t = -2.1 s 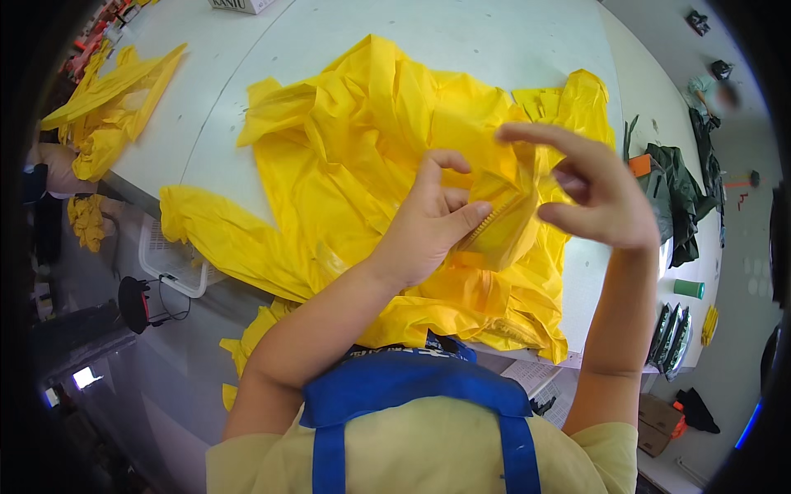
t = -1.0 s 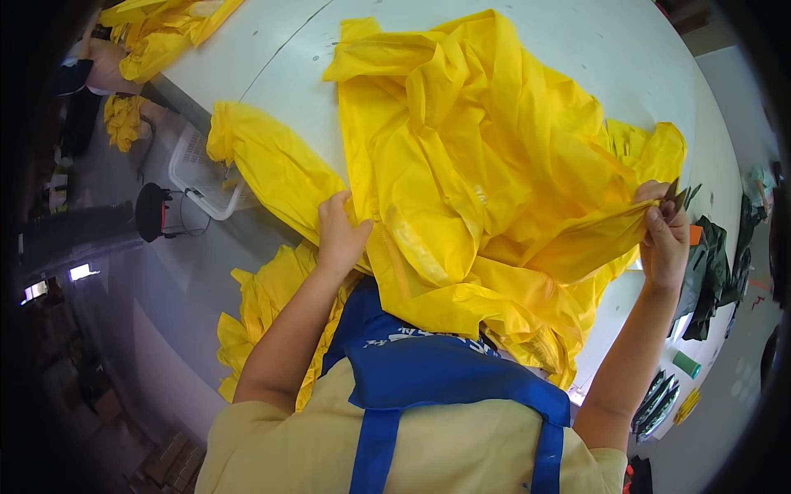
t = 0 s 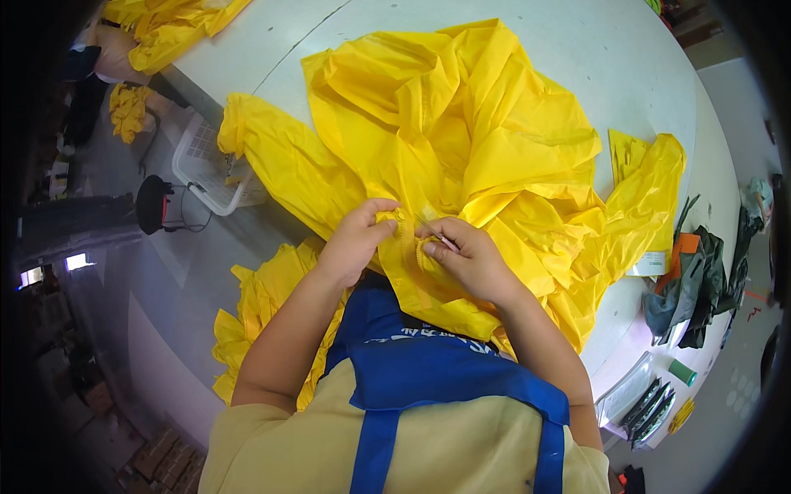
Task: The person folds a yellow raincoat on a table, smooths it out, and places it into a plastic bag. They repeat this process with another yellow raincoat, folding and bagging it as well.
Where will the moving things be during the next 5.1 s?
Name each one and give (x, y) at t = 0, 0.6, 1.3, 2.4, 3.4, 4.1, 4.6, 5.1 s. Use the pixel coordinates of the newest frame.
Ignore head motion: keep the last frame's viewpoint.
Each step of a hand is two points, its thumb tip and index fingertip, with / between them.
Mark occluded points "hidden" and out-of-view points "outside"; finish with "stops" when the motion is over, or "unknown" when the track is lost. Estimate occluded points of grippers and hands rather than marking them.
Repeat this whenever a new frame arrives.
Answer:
yellow raincoat: (463, 179) (466, 179) (468, 180) (509, 191) (558, 185) (540, 189) (537, 200) (532, 228)
small thread snips: (445, 242) (435, 244) (491, 226) (560, 209) (598, 272) (585, 291) (585, 322) (608, 326)
left hand: (396, 222)/(399, 212) (401, 211)/(397, 207) (454, 233)/(456, 229) (467, 233)/(450, 219) (439, 27)/(448, 30) (447, 16)/(457, 21) outside (447, 112)/(453, 75)
right hand: (426, 247)/(428, 244) (420, 253)/(420, 247) (471, 244)/(481, 239) (544, 214)/(536, 204) (589, 262)/(596, 255) (567, 291)/(573, 273) (586, 326)/(587, 321) (598, 328)/(598, 322)

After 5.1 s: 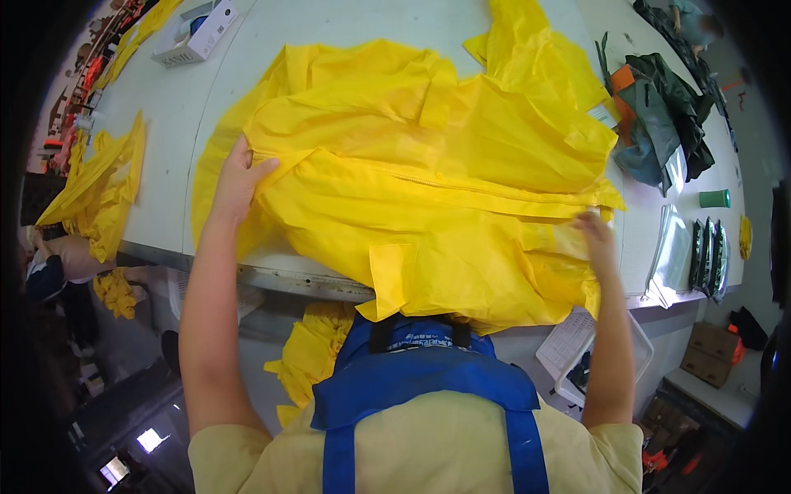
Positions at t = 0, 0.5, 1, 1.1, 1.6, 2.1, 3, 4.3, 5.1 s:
yellow raincoat: (420, 185) (408, 189) (422, 189) (427, 190) (409, 190) (400, 176) (417, 199) (431, 192) (430, 195)
small thread snips: (591, 215) (558, 234) (537, 277) (550, 280) (573, 315) (346, 167) (589, 224) (575, 193) (578, 210)
left hand: (278, 157)/(270, 126) (266, 176)/(262, 131) (269, 172)/(265, 127) (270, 172)/(265, 126) (281, 182)/(280, 132) (288, 173)/(283, 141) (217, 181)/(203, 166) (486, 205)/(479, 197) (486, 209)/(477, 203)
right hand: (580, 224)/(578, 217) (547, 235)/(551, 229) (531, 292)/(539, 279) (547, 294)/(551, 282) (584, 311)/(584, 307) (323, 184)/(335, 192) (579, 228)/(584, 221) (560, 205)/(568, 210) (566, 213)/(568, 215)

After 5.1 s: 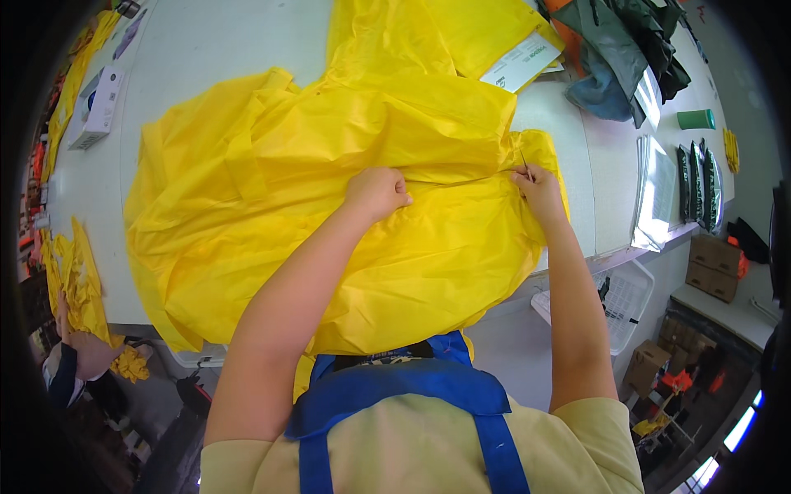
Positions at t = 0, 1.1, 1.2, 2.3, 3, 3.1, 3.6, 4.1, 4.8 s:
yellow raincoat: (340, 204) (332, 205) (328, 204) (377, 195) (388, 189) (389, 192) (277, 241) (257, 235) (228, 254)
small thread snips: (528, 169) (415, 195) (413, 189) (387, 186) (387, 181) (391, 181) (319, 298) (269, 333) (245, 331)
left hand: (408, 202)/(395, 196) (296, 227)/(292, 226) (299, 228)/(294, 227) (241, 264)/(240, 255) (211, 288)/(215, 286) (210, 276)/(214, 273) (264, 316)/(258, 310) (228, 250)/(200, 240) (210, 282)/(202, 276)
right hand: (512, 177)/(516, 178) (404, 211)/(408, 204) (406, 212)/(411, 205) (388, 212)/(398, 199) (392, 206)/(398, 195) (394, 206)/(400, 194) (295, 290)/(285, 275) (274, 318)/(253, 311) (244, 318)/(228, 318)

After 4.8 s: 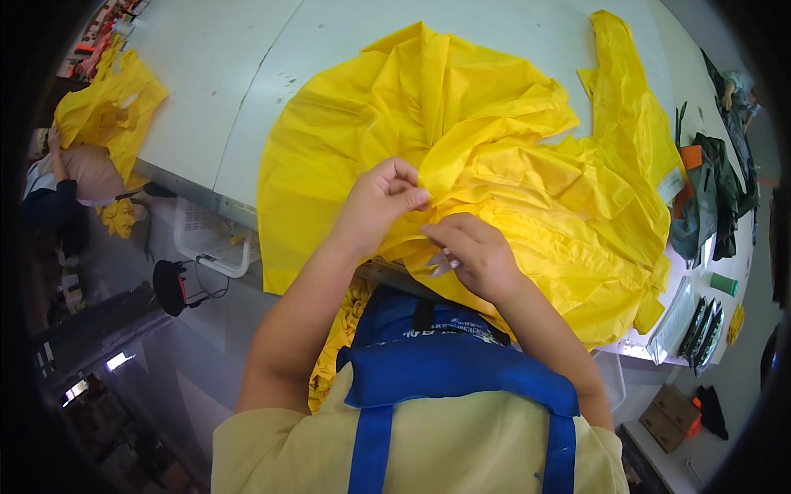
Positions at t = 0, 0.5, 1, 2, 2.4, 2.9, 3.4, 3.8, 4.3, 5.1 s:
yellow raincoat: (470, 185) (500, 191) (551, 220) (603, 247) stops
small thread snips: (442, 262) (485, 263) (474, 229) (570, 433) (556, 419) (575, 433) (601, 450) (631, 443) (662, 413) (700, 358)
printed Poseidon plastic bag: (568, 390) (568, 390) (568, 390) (568, 390) (568, 390) (571, 390) (633, 434) (667, 440) (698, 389) (720, 340)
left hand: (425, 194)/(415, 183) (439, 246)/(423, 224) (400, 213)/(394, 199) (642, 368)/(655, 367) (590, 391)/(598, 387) (559, 385)/(564, 378) (613, 418)/(625, 400) (643, 439)/(659, 420) (679, 385)/(680, 375) (692, 354)/(696, 332)
right hand: (445, 249)/(435, 240) (461, 253)/(469, 246) (471, 254)/(476, 243) (569, 434)/(568, 430) (560, 415)/(558, 411) (550, 394)/(549, 392) (601, 450)/(602, 449) (629, 439)/(632, 434) (664, 407)/(664, 403) (703, 353)/(700, 353)

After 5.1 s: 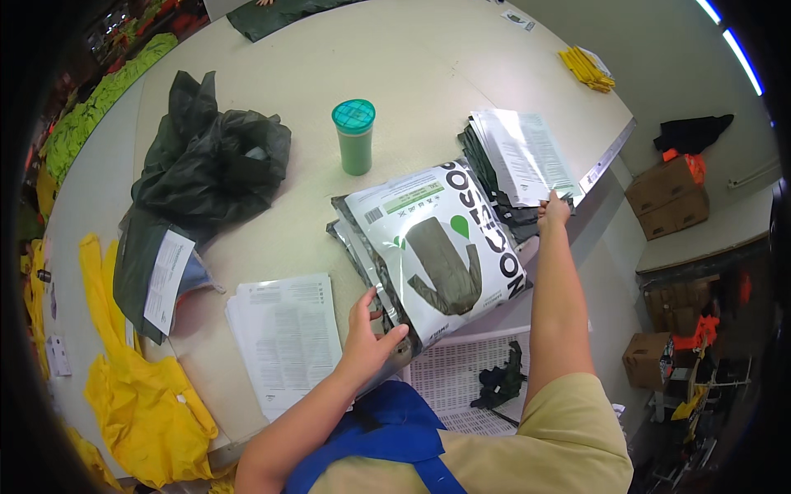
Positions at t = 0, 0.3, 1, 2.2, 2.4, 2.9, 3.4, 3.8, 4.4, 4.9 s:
printed Poseidon plastic bag: (524, 156) (502, 138) (502, 138) (502, 138) (502, 138) (502, 138) (502, 138) (502, 138) (502, 138) hidden
dark green fabric pouch: hidden hidden hidden hidden hidden (553, 193) (549, 190) (567, 174) (589, 118) (517, 154)
left hand: (402, 330)/(372, 290) (377, 339)/(352, 305) (335, 366)/(314, 343) (313, 376)/(288, 352) (316, 374)/(291, 349) (302, 387)/(277, 359) (298, 390)/(273, 362) (297, 389)/(271, 360) (299, 387)/(272, 359) (307, 383)/(280, 357)
right hand: (555, 189)/(553, 195) (550, 212)/(558, 222) (502, 211)/(519, 191) (445, 101)/(457, 82) (557, 165)/(561, 169) (550, 196)/(556, 202) (553, 186)/(554, 191) (587, 169)/(588, 174) (621, 134)/(616, 131) (593, 171)/(588, 167)

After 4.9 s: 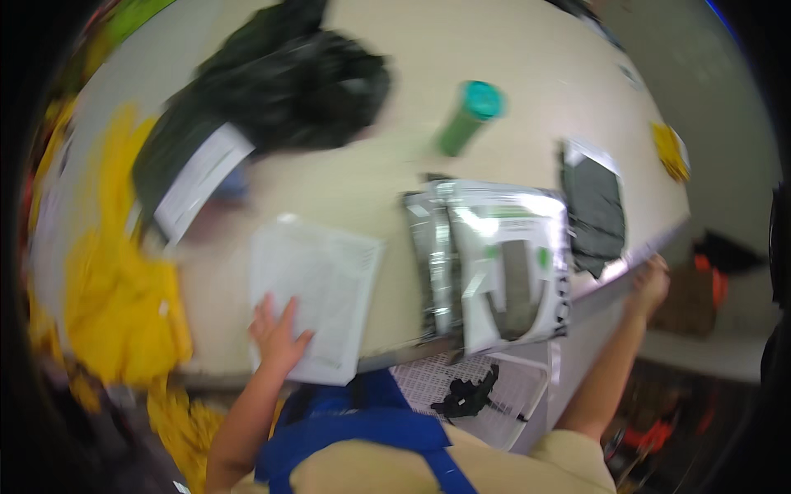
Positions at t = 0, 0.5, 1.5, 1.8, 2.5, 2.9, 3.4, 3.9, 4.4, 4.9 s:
yellow raincoat: (126, 297) (126, 297) (123, 282) (128, 277) (93, 293) (98, 298) (107, 299) (119, 296) (100, 284) (102, 293)
small thread snips: hidden (256, 333) hidden hidden hidden (83, 275) (138, 303) (231, 332) hidden hidden
left hand: (310, 337)/(293, 300) (208, 385)/(185, 365) (77, 312)/(69, 311) (81, 278)/(80, 275) (103, 351)/(102, 333) (102, 352)/(90, 334) (89, 345)/(85, 330) (96, 354)/(94, 346) unknown
right hand: (657, 265)/(654, 258) (247, 337)/(250, 322) (177, 259)/(188, 247) (142, 218)/(142, 197) (83, 262)/(86, 242) (85, 277)/(84, 276) (159, 301)/(158, 283) (217, 330)/(242, 333) (91, 205)/(103, 185) (174, 378)/(170, 375)

